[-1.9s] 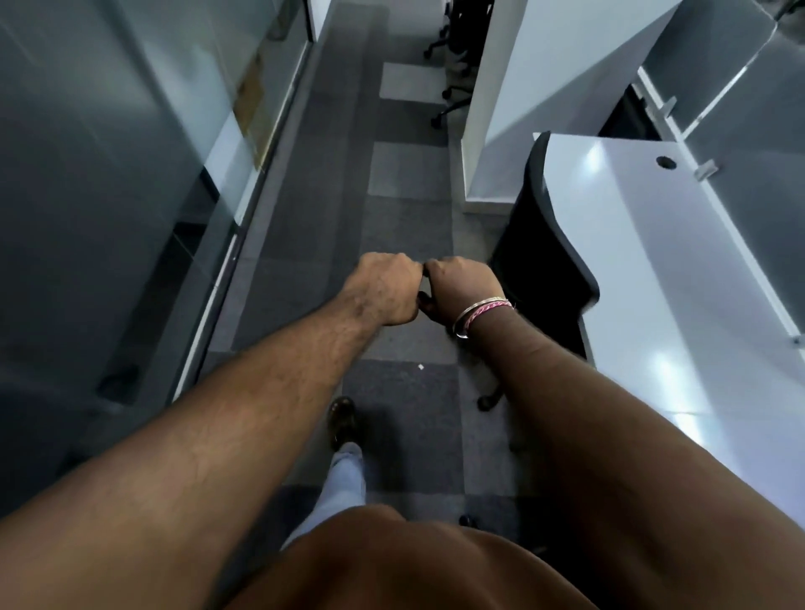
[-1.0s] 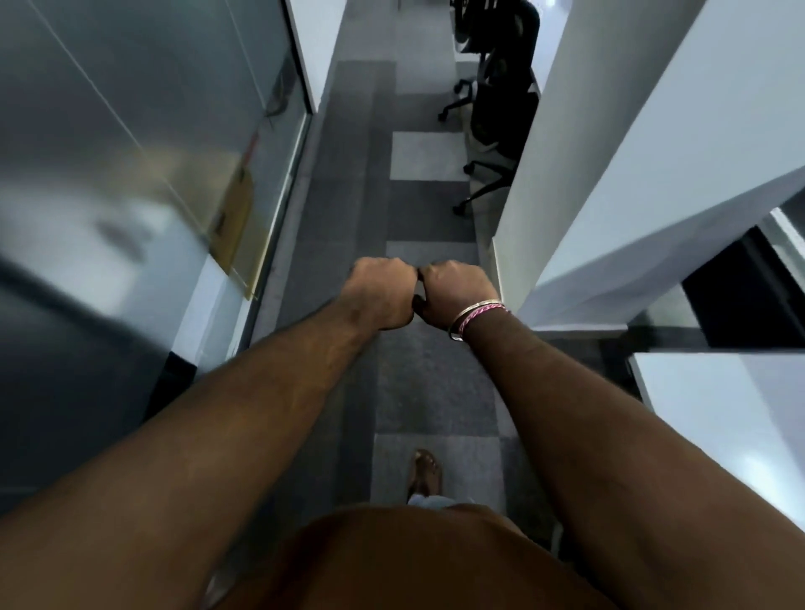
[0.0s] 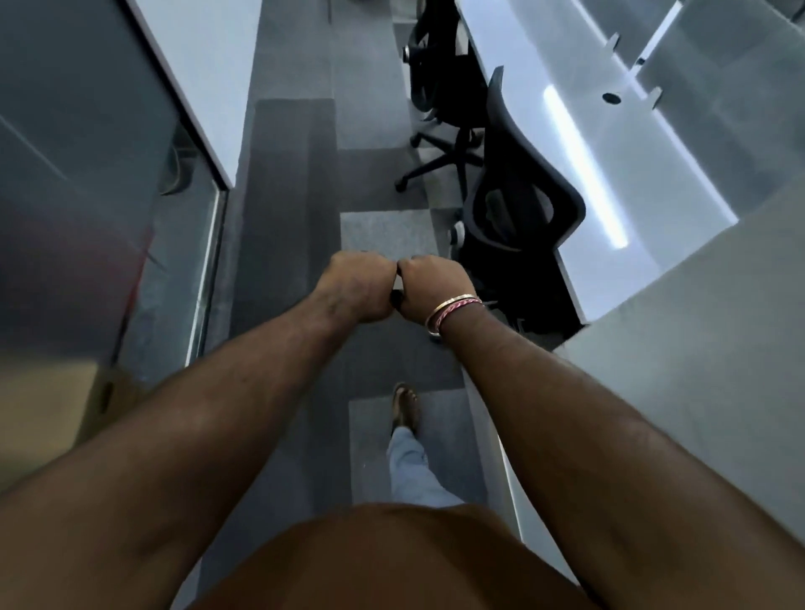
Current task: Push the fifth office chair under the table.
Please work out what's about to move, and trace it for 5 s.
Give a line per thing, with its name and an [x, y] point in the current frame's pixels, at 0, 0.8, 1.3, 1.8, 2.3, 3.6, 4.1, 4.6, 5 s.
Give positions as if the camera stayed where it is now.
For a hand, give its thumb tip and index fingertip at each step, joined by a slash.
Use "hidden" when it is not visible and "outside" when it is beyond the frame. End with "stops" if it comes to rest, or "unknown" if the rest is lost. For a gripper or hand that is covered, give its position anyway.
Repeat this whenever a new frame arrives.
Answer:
left hand: [392, 289]/[385, 281] [360, 26]/[357, 25] outside outside outside outside outside outside outside
right hand: [397, 288]/[404, 278] [362, 25]/[366, 26] outside outside outside outside outside outside outside

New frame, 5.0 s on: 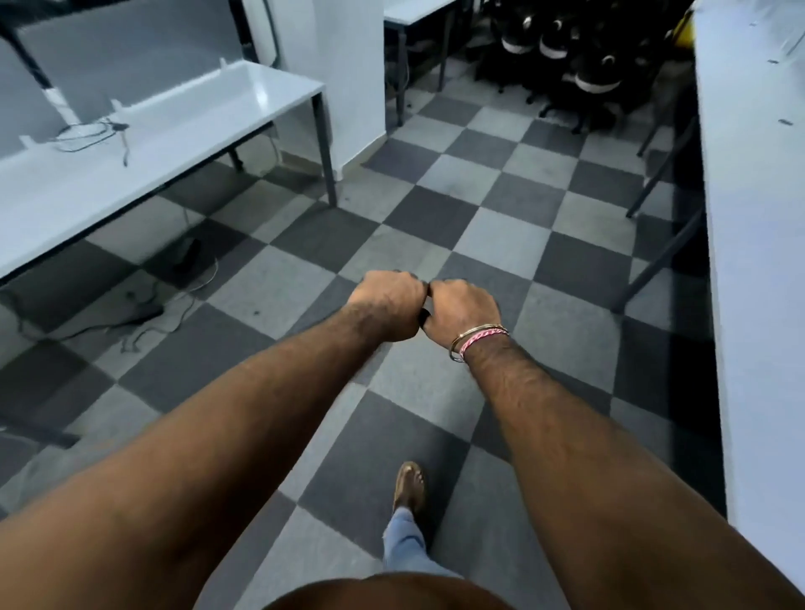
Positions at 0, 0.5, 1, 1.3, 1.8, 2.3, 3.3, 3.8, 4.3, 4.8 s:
left hand: [417, 308]/[417, 299] [462, 133]/[460, 132] [490, 47]/[492, 45] [513, 31]/[514, 31] [563, 6]/[562, 4] outside outside outside outside/[636, 1] outside
right hand: [423, 309]/[432, 299] [467, 136]/[471, 134] [494, 49]/[500, 48] [517, 32]/[522, 31] [566, 4]/[571, 3] outside outside outside [640, 0]/[637, 1] [640, 1]/[639, 3]

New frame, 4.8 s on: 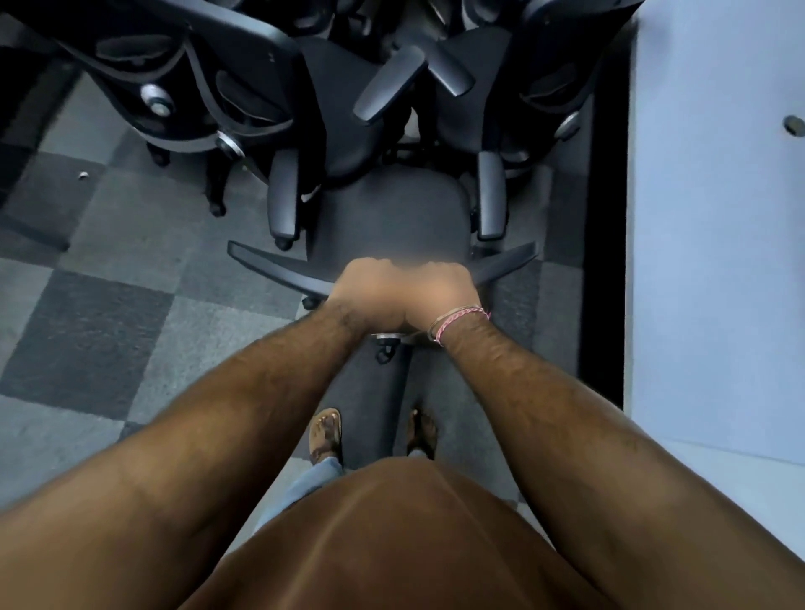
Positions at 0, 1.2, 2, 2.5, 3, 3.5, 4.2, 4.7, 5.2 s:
black mesh-back office chair: [390, 241] [386, 362] [363, 501] outside outside outside outside outside outside
left hand: [409, 300]/[397, 296] [290, 581]/[281, 552] outside outside outside outside outside outside outside
right hand: [415, 295]/[417, 293] [305, 573]/[314, 564] outside outside outside outside outside outside outside

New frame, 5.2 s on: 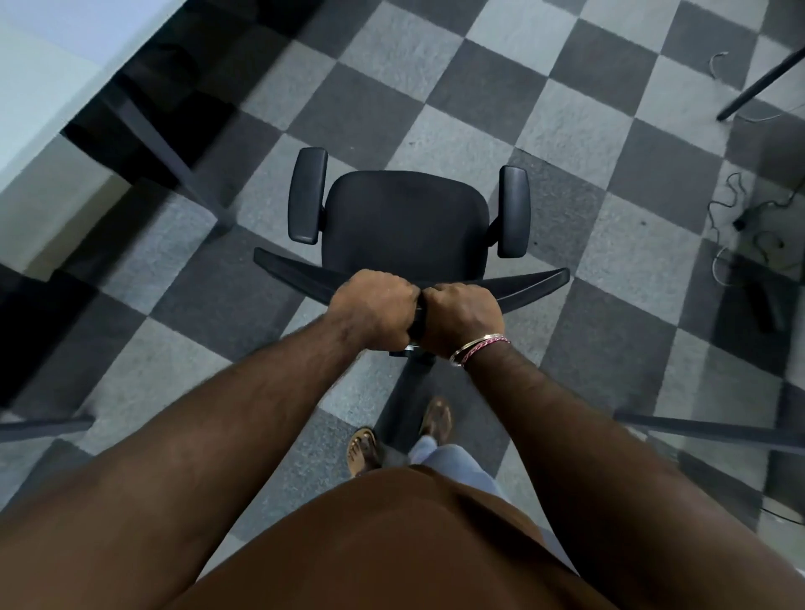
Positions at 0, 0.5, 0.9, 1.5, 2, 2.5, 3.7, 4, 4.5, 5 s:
black mesh-back office chair: [405, 249] [445, 137] [465, 62] outside outside outside outside outside outside outside
left hand: [409, 332]/[406, 312] [456, 192]/[449, 177] [477, 103]/[470, 91] outside outside outside outside outside outside outside
right hand: [415, 320]/[433, 317] [457, 185]/[470, 182] [476, 101]/[490, 97] outside outside outside outside outside outside outside

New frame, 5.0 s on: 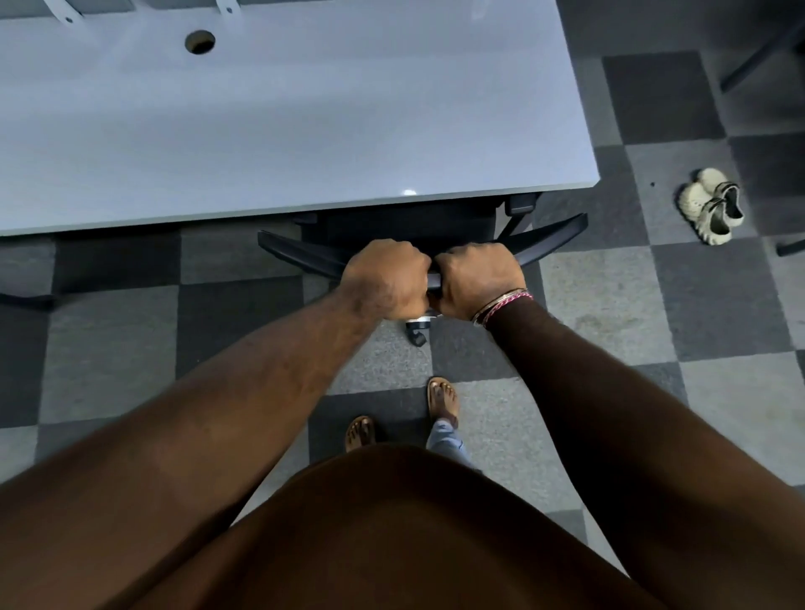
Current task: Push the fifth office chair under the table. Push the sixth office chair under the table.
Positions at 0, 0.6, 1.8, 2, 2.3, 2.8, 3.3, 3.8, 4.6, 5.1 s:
black mesh-back office chair: [419, 235] [445, 210] [387, 287] [387, 287] hidden hidden hidden hidden hidden hidden
left hand: [419, 293]/[409, 289] [454, 239]/[438, 234] [241, 252]/[193, 228] [61, 309]/[14, 283] outside outside outside outside unknown
right hand: [427, 287]/[451, 280] [456, 235]/[472, 225] [239, 263]/[216, 222] [71, 316]/[40, 275] outside outside outside outside unknown

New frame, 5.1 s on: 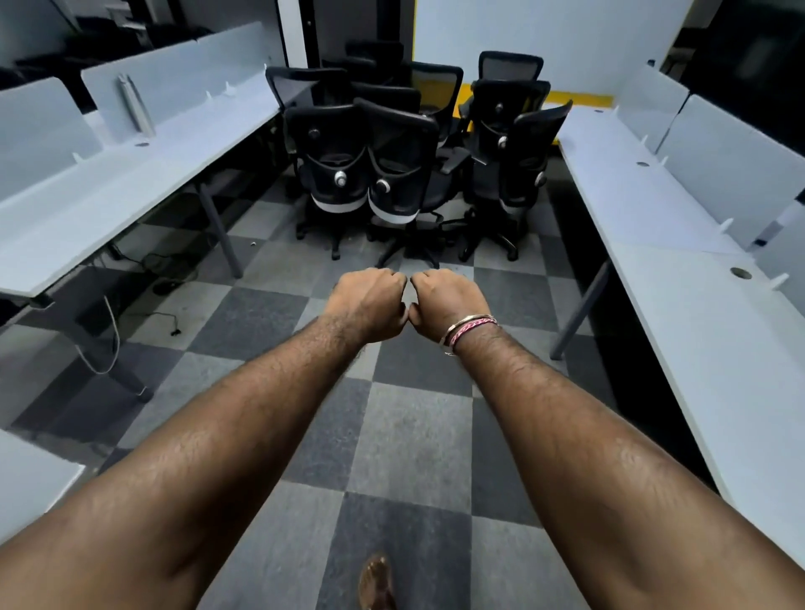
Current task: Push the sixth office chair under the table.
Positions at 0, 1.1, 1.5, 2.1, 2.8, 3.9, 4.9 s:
black mesh-back office chair: [405, 176] [405, 176] [405, 176] [405, 176] [412, 175] [416, 190] [437, 235]
left hand: [406, 300]/[397, 288] [391, 128]/[386, 127] [382, 104]/[380, 104] [386, 107]/[383, 105] [379, 115]/[376, 112] [391, 134]/[386, 129] [373, 168]/[371, 164]
right hand: [415, 300]/[422, 289] [396, 126]/[398, 125] [382, 105]/[387, 105] [385, 108]/[390, 105] [383, 114]/[387, 118] [396, 136]/[400, 137] [377, 172]/[381, 175]

